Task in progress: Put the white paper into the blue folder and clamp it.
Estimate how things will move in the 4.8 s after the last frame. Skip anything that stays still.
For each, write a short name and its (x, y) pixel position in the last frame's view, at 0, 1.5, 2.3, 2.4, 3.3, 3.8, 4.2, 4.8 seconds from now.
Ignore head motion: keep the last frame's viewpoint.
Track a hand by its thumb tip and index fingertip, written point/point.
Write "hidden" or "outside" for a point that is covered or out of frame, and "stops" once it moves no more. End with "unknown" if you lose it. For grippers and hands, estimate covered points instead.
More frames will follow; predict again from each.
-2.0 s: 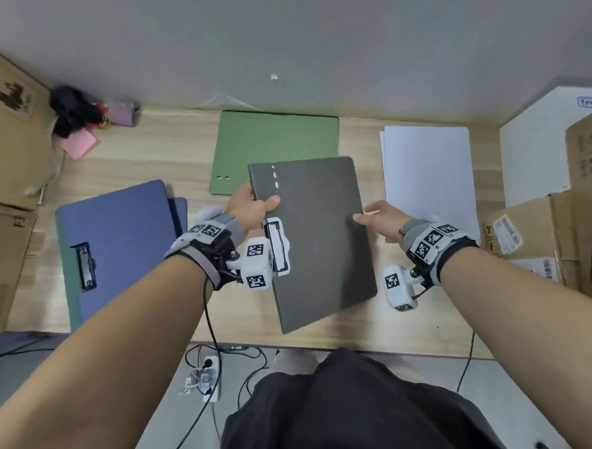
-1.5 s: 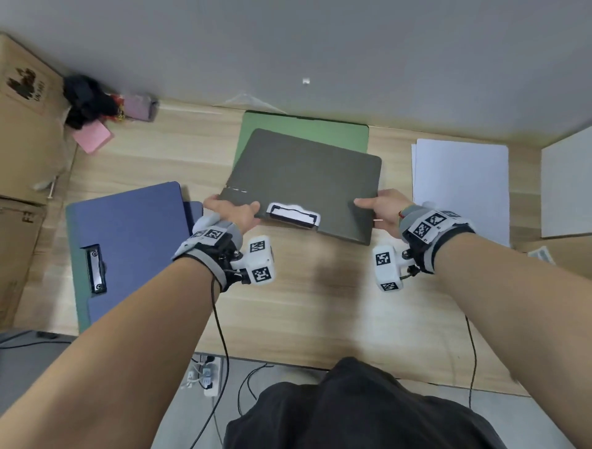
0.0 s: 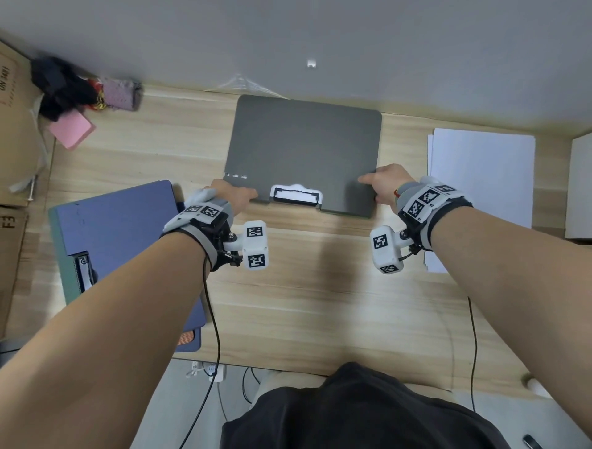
blue folder: (116, 231) (178, 234) (348, 295) (348, 298) (355, 306) (330, 348) (294, 309) (303, 296)
left hand: (259, 191)/(232, 197) (127, 269)/(122, 301) (313, 294)/(297, 302) (315, 301)/(293, 300) (332, 311)/(303, 305) (296, 279)/(279, 241) (216, 272)/(207, 245) (358, 249)/(357, 243)
right hand: (358, 179)/(365, 181) (219, 272)/(218, 264) (396, 293)/(394, 281) (399, 297)/(400, 291) (422, 288)/(422, 292) (324, 266)/(306, 287) (329, 287)/(335, 279) (436, 239)/(430, 233)

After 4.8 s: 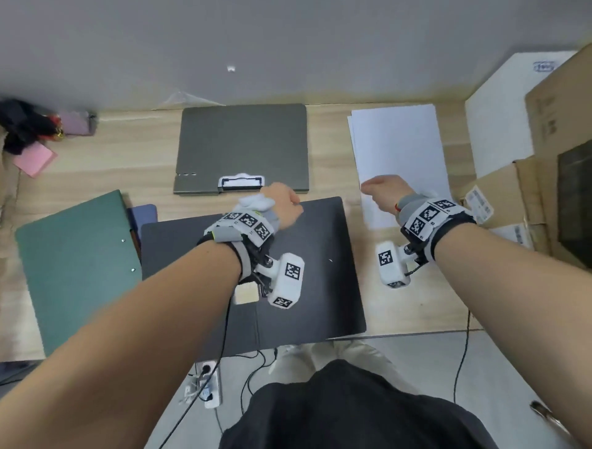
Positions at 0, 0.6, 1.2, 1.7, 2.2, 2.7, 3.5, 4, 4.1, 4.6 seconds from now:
blue folder: (268, 273) (268, 273) (268, 273) (268, 273) (268, 273) (268, 273) (256, 274) stops
white paper sheet: (400, 157) (400, 157) (402, 161) (400, 161) (400, 148) (333, 208) (326, 258) (321, 258) (322, 257) (314, 259)
left hand: (299, 209)/(300, 206) (378, 209)/(364, 204) (393, 192)/(378, 202) (396, 191)/(383, 195) (381, 176)/(380, 168) (296, 210)/(286, 214) (278, 269)/(257, 262) (273, 267)/(263, 265) (270, 270)/(265, 266) (266, 270)/(261, 259)
right hand: (362, 189)/(361, 189) (403, 198)/(404, 185) (401, 198)/(402, 189) (400, 198)/(401, 191) (418, 169)/(436, 166) (361, 208)/(368, 215) (345, 253)/(355, 254) (344, 252)/(357, 253) (346, 252)/(358, 253) (331, 257)/(350, 253)

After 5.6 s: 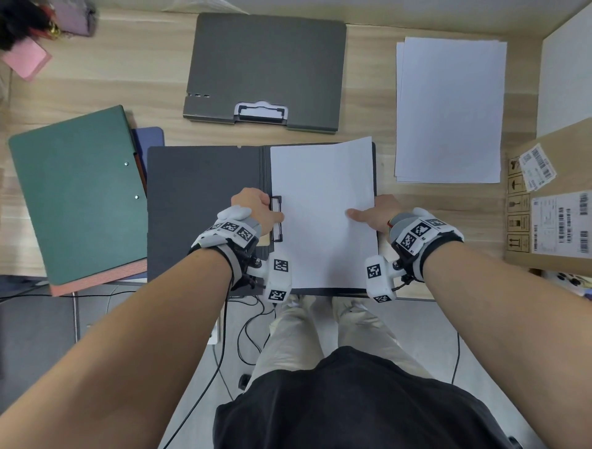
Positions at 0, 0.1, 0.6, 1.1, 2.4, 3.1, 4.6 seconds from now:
blue folder: (262, 218) (262, 218) (262, 218) (263, 219) (239, 208) (322, 217) (261, 95)
left hand: (283, 214)/(270, 203) (283, 213)/(268, 202) (283, 214)/(271, 204) (281, 216)/(270, 206) (171, 160)/(156, 163) (298, 189)/(266, 175) (198, 96)/(174, 123)
right hand: (348, 208)/(376, 203) (348, 208)/(375, 203) (351, 203)/(363, 211) (365, 208)/(379, 211) (272, 196)/(287, 187) (370, 159)/(364, 181) (328, 107)/(324, 98)

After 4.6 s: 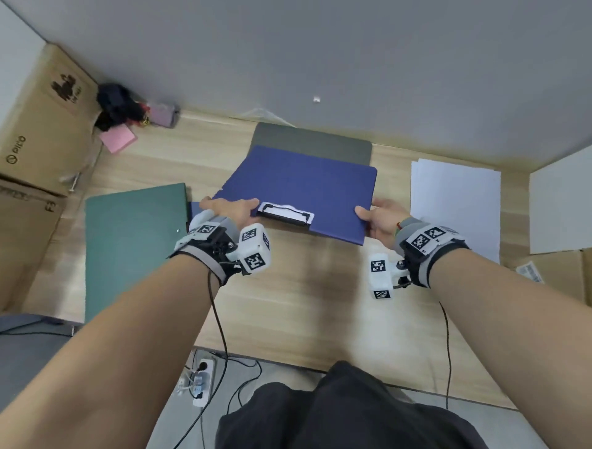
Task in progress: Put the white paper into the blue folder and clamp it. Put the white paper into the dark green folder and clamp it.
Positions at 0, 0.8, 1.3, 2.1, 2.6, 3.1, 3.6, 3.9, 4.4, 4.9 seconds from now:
blue folder: (301, 192) (305, 170) stops
dark green folder: (132, 239) (132, 239) (132, 239) (148, 236) (195, 244) (194, 248) (203, 237) (269, 262) (342, 307) (344, 303)
left hand: (255, 192)/(228, 206) (265, 194)/(247, 193) (262, 199)/(248, 191) (190, 236)/(153, 231) (187, 264)/(185, 242) (186, 270)/(152, 262) (191, 208)/(175, 230) (249, 213)/(238, 231) (311, 290)/(307, 272) (307, 283)/(305, 266)
right hand: (356, 212)/(353, 203) (341, 191)/(360, 191) (348, 200)/(357, 204) (247, 211)/(248, 211) (221, 257)/(222, 250) (221, 256)/(223, 253) (204, 272)/(202, 256) (246, 302)/(259, 283) (387, 303)/(396, 293) (381, 302)/(386, 296)

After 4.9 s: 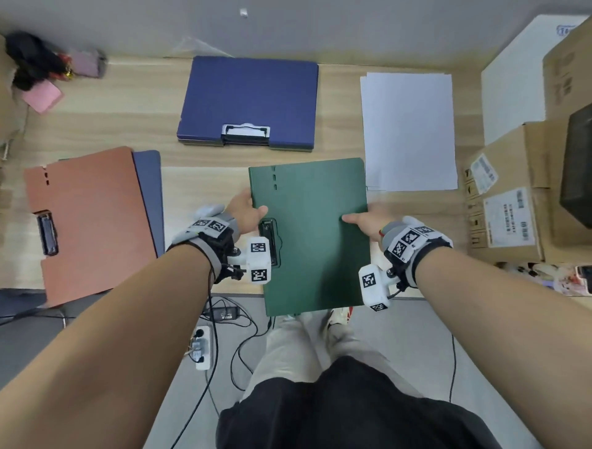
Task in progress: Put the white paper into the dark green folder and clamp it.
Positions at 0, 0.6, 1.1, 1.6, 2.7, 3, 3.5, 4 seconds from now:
dark green folder: (313, 235) (305, 231) (260, 243) (247, 235) (260, 217) stops
white paper sheet: (410, 131) (410, 131) (410, 131) (410, 131) (410, 131) (404, 130) (409, 133) (323, 106)
left hand: (263, 211)/(261, 196) (283, 191)/(264, 181) (220, 142)/(208, 133) (190, 215)/(188, 212) (384, 174)/(364, 162) (398, 156)/(384, 158) (370, 134)/(376, 119) (276, 149)/(266, 148)
right hand: (340, 218)/(347, 214) (353, 173)/(347, 199) (295, 162)/(287, 185) (301, 200)/(312, 202) (402, 168)/(407, 152) (401, 169)/(408, 153) (414, 139)/(437, 133) (347, 130)/(349, 117)

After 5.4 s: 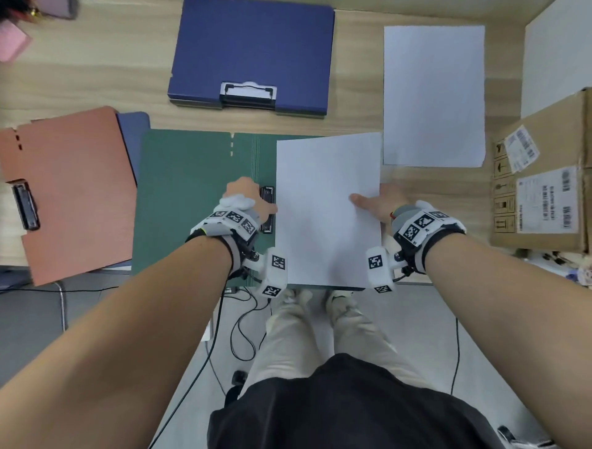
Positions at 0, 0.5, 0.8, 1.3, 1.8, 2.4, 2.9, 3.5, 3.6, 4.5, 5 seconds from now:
dark green folder: (252, 208) (252, 208) (252, 208) (250, 208) (250, 207) (250, 207) (252, 207) (248, 213) (247, 211) (229, 211) (323, 206)
white paper sheet: (328, 210) (327, 205) (319, 206) (315, 207) (316, 205) (315, 206) (314, 209) (314, 209) (314, 209) (314, 209) hidden
left hand: (274, 204)/(261, 200) (268, 206)/(261, 197) (268, 207)/(261, 196) (268, 206)/(261, 195) (269, 207)/(261, 195) (271, 205)/(261, 197) (273, 206)/(261, 202) (180, 208)/(119, 200) (178, 207)/(110, 197) (165, 160)/(142, 177) (299, 178)/(271, 191)
right hand: (349, 193)/(361, 196) (351, 189)/(362, 192) (343, 186)/(367, 185) (339, 188)/(366, 187) (338, 185)/(366, 187) (339, 184)/(368, 185) (365, 206)/(370, 199) (268, 204)/(283, 173) (266, 206)/(282, 174) (271, 200)/(282, 174) (354, 139)/(354, 150)

